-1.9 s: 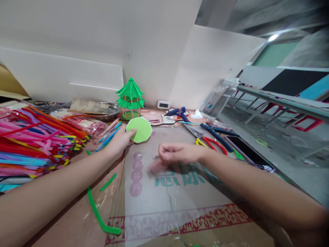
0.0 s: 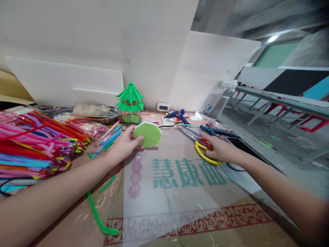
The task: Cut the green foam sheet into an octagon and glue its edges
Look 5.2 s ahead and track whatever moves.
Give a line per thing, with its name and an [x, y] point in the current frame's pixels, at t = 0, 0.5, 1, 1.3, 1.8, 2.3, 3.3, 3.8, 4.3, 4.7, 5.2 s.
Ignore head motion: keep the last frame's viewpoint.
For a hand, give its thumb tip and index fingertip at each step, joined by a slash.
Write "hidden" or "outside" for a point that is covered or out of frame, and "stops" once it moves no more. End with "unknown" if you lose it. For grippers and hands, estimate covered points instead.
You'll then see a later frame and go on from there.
green foam octagon: [148, 134] [149, 138] [149, 139] stops
scissors with red and yellow handles: [200, 142] [185, 133] [180, 142] stops
right hand: [205, 151]/[199, 134] [179, 141]/[181, 129] [176, 150]/[180, 143] stops

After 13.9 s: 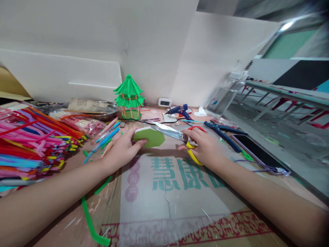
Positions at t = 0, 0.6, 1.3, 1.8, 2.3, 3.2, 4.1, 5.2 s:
scissors with red and yellow handles: [183, 137] [182, 137] [183, 137] [181, 137] [194, 131] [183, 139] [182, 140] [186, 137]
left hand: [147, 139]/[147, 129] [146, 141]/[147, 135] [147, 142]/[147, 136] [147, 137]/[146, 128] [146, 135]/[142, 132] [146, 138]/[145, 131] [143, 139]/[146, 133] [146, 138]/[147, 129]
right hand: [179, 145]/[181, 136] [179, 144]/[182, 135] [182, 144]/[183, 133] [172, 145]/[176, 137] [184, 141]/[187, 129] [178, 146]/[181, 138] [177, 149]/[182, 138] [181, 143]/[184, 136]

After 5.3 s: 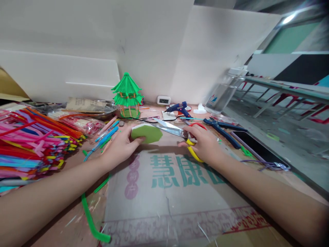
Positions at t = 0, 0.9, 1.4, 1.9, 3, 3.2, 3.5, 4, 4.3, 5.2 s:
left hand: [145, 137]/[146, 127] [146, 139]/[146, 130] [146, 139]/[146, 128] [144, 137]/[144, 131] [143, 138]/[142, 136] [142, 138]/[143, 136] [143, 137]/[145, 133] [143, 137]/[144, 132] [146, 138]/[147, 127] [146, 138]/[146, 126]

